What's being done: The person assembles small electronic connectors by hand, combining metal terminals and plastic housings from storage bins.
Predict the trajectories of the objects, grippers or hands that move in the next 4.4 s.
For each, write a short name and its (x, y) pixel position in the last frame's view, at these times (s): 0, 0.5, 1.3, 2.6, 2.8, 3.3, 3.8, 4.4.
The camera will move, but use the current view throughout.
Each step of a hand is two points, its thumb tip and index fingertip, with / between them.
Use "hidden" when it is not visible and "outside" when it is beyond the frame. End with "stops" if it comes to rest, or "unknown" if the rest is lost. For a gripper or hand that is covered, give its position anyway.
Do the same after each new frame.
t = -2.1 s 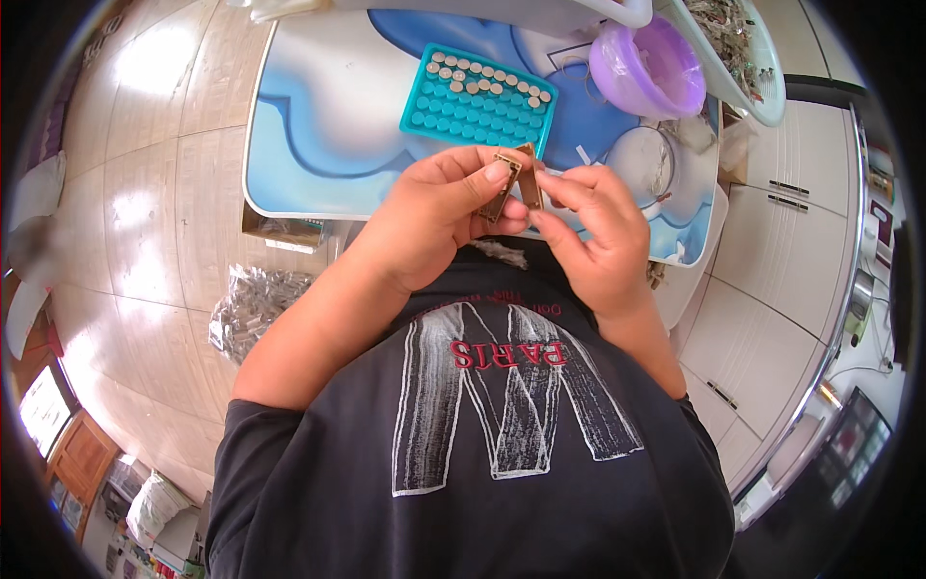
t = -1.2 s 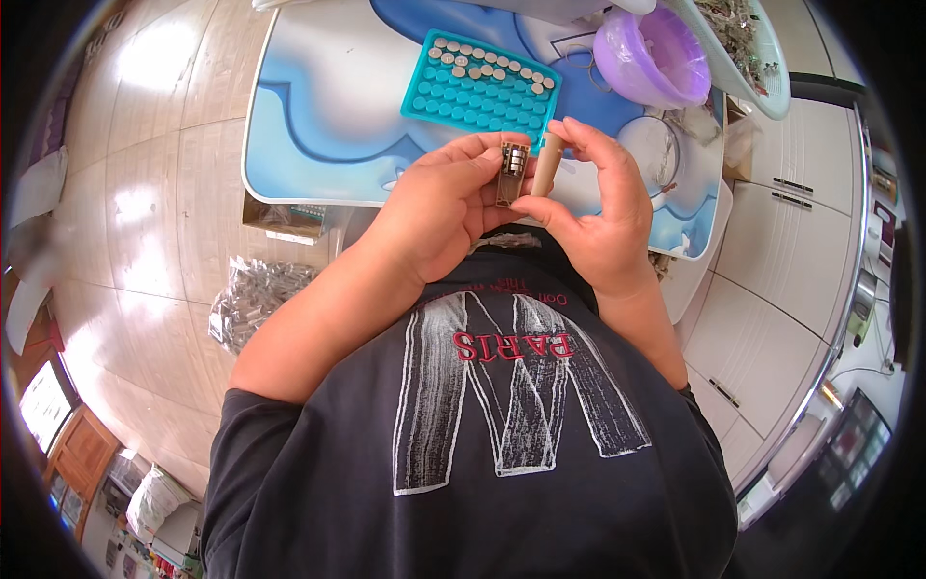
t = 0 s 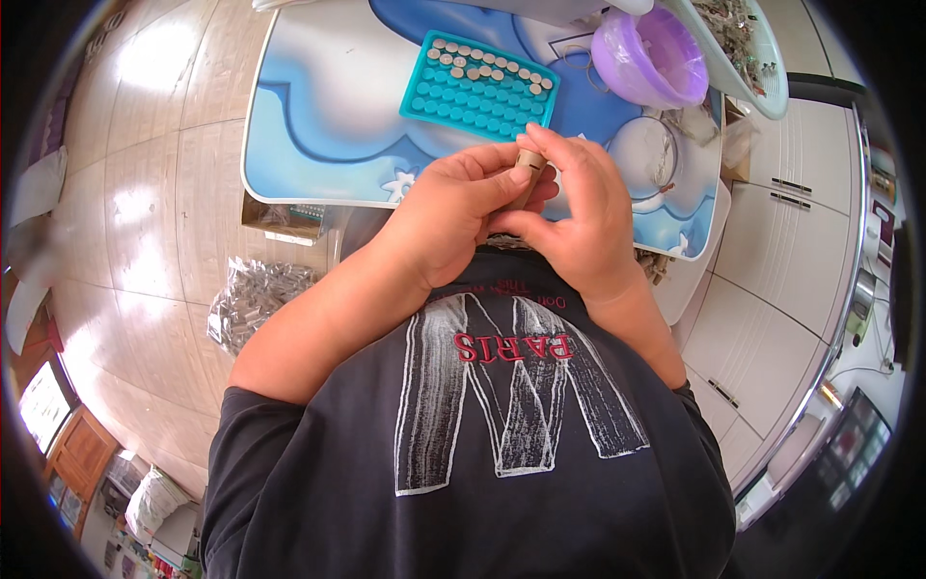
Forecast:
brown plastic housing base: (521, 177) (543, 179) (547, 175) (515, 182) (515, 181) (515, 186) (523, 190) (526, 191)
brown plastic housing cover: (527, 174) (547, 175) (550, 171) (519, 184) (519, 182) (519, 186) (527, 192) (530, 193)
small clear plastic tab: hidden hidden hidden (593, 148) (591, 154) (552, 169) (548, 176) (548, 176)
left hand: (521, 160)/(543, 157) (535, 149)/(543, 167) (530, 190)/(519, 173) (505, 152)/(533, 159) (505, 153)/(534, 157) (502, 152)/(534, 163) (512, 155)/(547, 170) (518, 157)/(548, 170)
right hand: (507, 208)/(544, 128) (572, 158)/(557, 154) (578, 166)/(567, 143) (630, 172)/(599, 150) (596, 164)/(590, 152) (572, 179)/(576, 167) (556, 182)/(561, 175) (554, 180)/(564, 175)

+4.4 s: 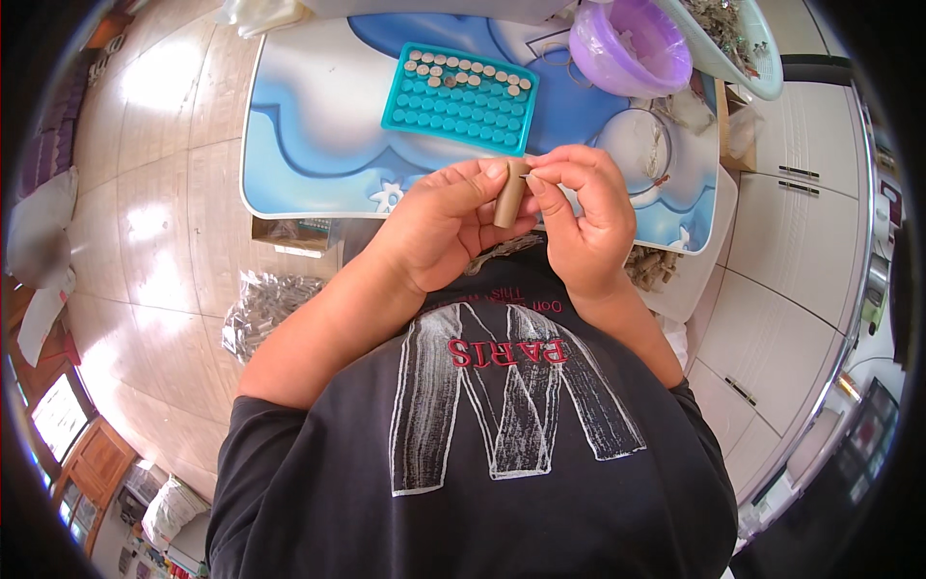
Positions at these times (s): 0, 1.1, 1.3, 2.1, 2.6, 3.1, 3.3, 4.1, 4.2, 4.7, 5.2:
brown plastic housing base: (508, 193) (527, 200) (670, 210) hidden hidden hidden hidden hidden hidden hidden hidden
brown plastic housing cover: (512, 194) (530, 201) (671, 210) hidden hidden hidden hidden hidden hidden hidden hidden
bundled LED wire with terminals: (503, 250) (512, 262) (597, 267) hidden hidden hidden hidden hidden hidden hidden hidden
brown plastic housing base: hidden hidden hidden hidden hidden hidden hidden (485, 175) (481, 174) (528, 196) (500, 193)
bundled LED wire with terminals: hidden hidden hidden hidden hidden hidden (657, 183) (520, 235) (522, 204) (502, 244) (485, 270)
left hand: (496, 159)/(530, 170) (523, 161)/(538, 182) (476, 22)/(470, 23) unknown
right hand: (535, 179)/(543, 172) (563, 180)/(549, 157) (712, 202)/(682, 173) (683, 193)/(700, 184) (743, 146)/(750, 141) (699, 174)/(706, 155) (679, 179)/(674, 159) (537, 195)/(550, 172) (536, 191)/(548, 171) (543, 185)/(550, 179) (515, 169)/(532, 169)

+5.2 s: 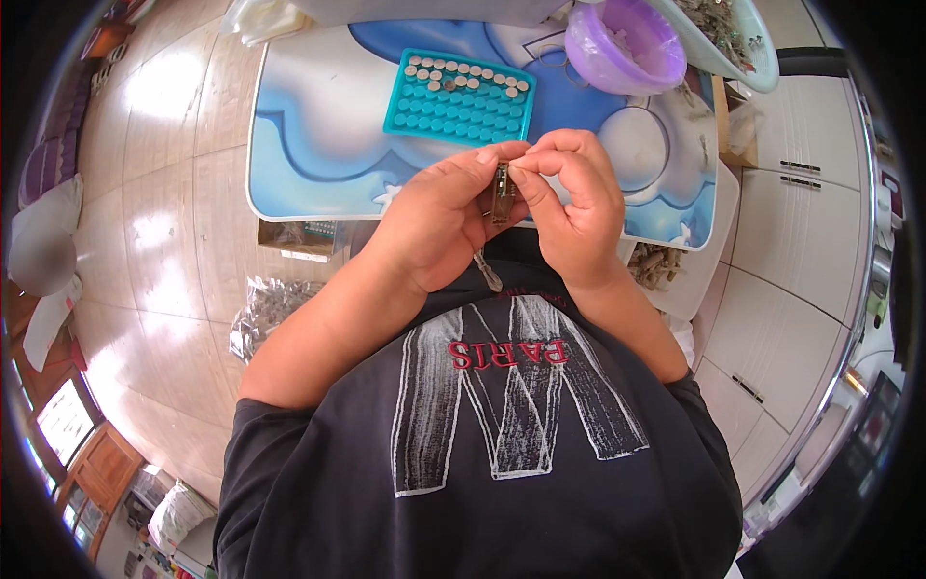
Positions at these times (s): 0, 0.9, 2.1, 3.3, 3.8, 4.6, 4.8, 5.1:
brown plastic housing base: (501, 194) (479, 161) (438, 146) (440, 142) (442, 141) (439, 147) stops
bundled LED wire with terminals: (488, 269) (467, 254) (428, 235) (432, 230) (432, 233) (433, 236) (420, 237) (424, 233)
silver button cell: (511, 91) (511, 91) (511, 96) (439, 119) (442, 121) hidden hidden hidden
silver button cell: (450, 85) (450, 85) (450, 85) (439, 114) (441, 127) hidden hidden hidden
silver button cell: (462, 81) (462, 81) (462, 81) (462, 81) (463, 82) (435, 127) hidden hidden
left hand: (488, 149)/(530, 151) (465, 131)/(488, 120) (421, 121)/(446, 117) (424, 118)/(448, 116) (426, 118)/(452, 117) (426, 123)/(447, 120) (420, 120)/(442, 118) (425, 127)/(447, 125)
right hand: (515, 170)/(531, 170) (506, 182)/(531, 157) (519, 104)/(522, 92) (459, 115)/(463, 104) (481, 86)/(472, 71) (449, 132)/(449, 118) (454, 139)/(443, 117) outside

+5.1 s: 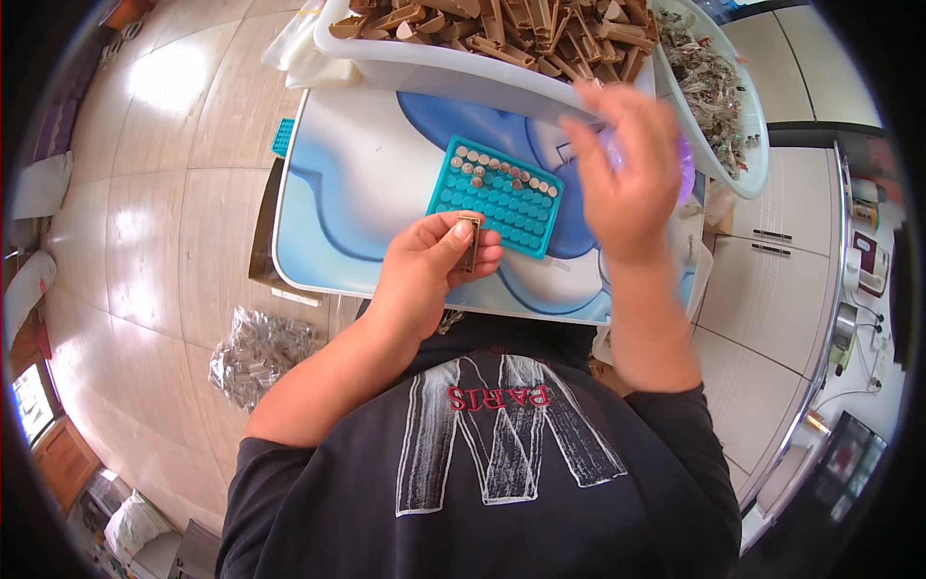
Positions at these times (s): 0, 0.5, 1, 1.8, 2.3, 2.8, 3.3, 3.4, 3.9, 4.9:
brown plastic housing base: (469, 243) (470, 241) (467, 235) (533, 249) (544, 277) (518, 269) (517, 265) (517, 264) (522, 264) (545, 280)
bundled LED wire with terminals: (451, 318) (452, 318) (452, 315) (484, 322) (513, 337) (488, 339) (486, 339) (490, 340) (494, 341) (484, 344)
brown plastic housing cover: hidden hidden hidden (545, 204) (569, 248) (540, 261) (525, 268) (525, 268) (528, 264) (548, 276)
left hand: (465, 219)/(482, 217) (464, 217)/(481, 215) (464, 212)/(479, 209) (529, 232)/(547, 223) (540, 247)/(566, 252) (516, 235)/(533, 233) (501, 229)/(533, 231) (502, 233)/(530, 227) (519, 244)/(531, 223) (547, 292)/(544, 264)
right hand: (566, 119)/(577, 93) (569, 41)/outside (584, 27)/outside (568, 205)/(561, 184) (574, 274)/(567, 226) (532, 290)/(545, 249) (520, 296)/(542, 239) (520, 295)/(543, 239) (519, 292)/(549, 238) (577, 276)/(567, 250)

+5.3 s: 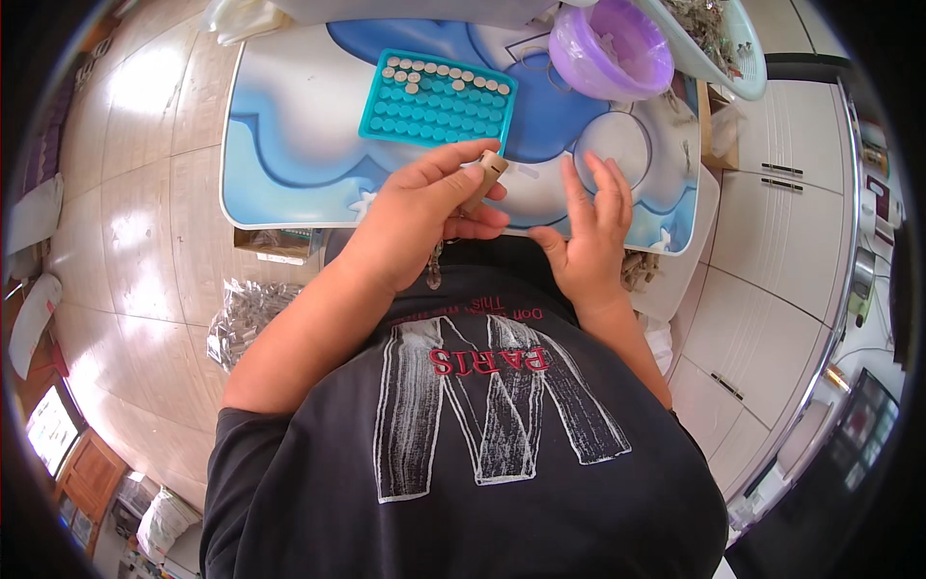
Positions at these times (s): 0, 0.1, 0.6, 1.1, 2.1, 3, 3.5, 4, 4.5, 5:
brown plastic housing base: (479, 182) (478, 180) (472, 179) (481, 192) (485, 199) (485, 202) (604, 216) (699, 275) hidden hidden
bundled LED wire with terminals: (434, 268) (433, 267) (451, 271) (462, 280) (465, 284) (454, 279) (516, 263) hidden hidden hidden
brown plastic housing cover: (483, 181) (482, 180) (476, 179) (485, 192) (489, 199) (488, 202) (605, 215) (699, 275) hidden hidden
small clear plastic tab: (527, 171) (527, 171) (556, 180) (508, 183) (508, 190) hidden hidden hidden hidden hidden
tangle of LED wires: hidden hidden hidden hidden hidden hidden hidden hidden (659, 93) (669, 114)
left hand: (477, 163)/(496, 148) (472, 156)/(496, 147) (462, 152)/(490, 156) (478, 157)/(505, 180) (489, 167)/(509, 188) (486, 176)/(504, 187) (454, 81)/(446, 77) outside outside unknown
right hand: (525, 229)/(568, 161) (511, 234)/(547, 167) (558, 197)/(557, 170) (526, 195)/(527, 178) (522, 202)/(526, 187) (516, 205)/(526, 194) (651, 205)/(615, 189) (709, 263)/(705, 267) (688, 175)/(697, 170) (742, 175)/(740, 169)

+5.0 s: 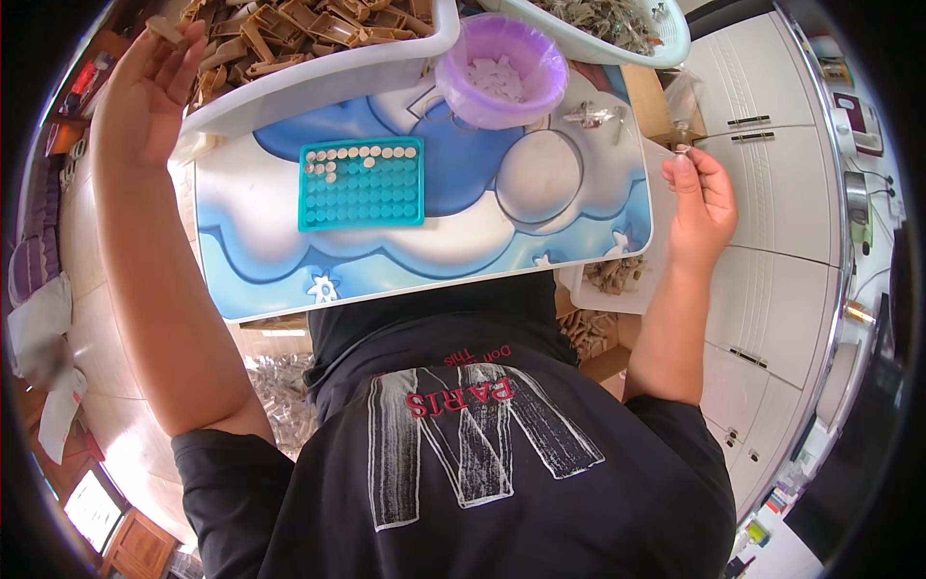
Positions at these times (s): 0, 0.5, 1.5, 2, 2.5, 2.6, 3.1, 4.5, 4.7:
brown plastic housing base: (165, 30) (414, 223) (518, 176) (548, 165) (533, 181) (529, 185) (509, 205) (402, 263) (397, 266)
bundled LED wire with terminals: hidden hidden (586, 203) (607, 178) (564, 210) (565, 202) (585, 214) (422, 296) (402, 287)
tangle of LED wires: (593, 116) (557, 139) (557, 139) (569, 150) (575, 164) stops
left hand: (154, 36)/(170, 23) (416, 173)/(444, 193) (561, 161)/(558, 167) (547, 163)/(555, 165) (541, 148)/(553, 159) (540, 146)/(553, 159) (514, 162)/(528, 203) (389, 225)/(418, 255) (386, 228)/(414, 263)
right hand: (680, 155)/(679, 148) (619, 189)/(617, 187) (571, 168)/(569, 162) (603, 140)/(592, 144) (578, 210)/(580, 196) (574, 211)/(580, 196) (599, 220)/(612, 222) (431, 272)/(425, 262) (429, 253)/(429, 239)

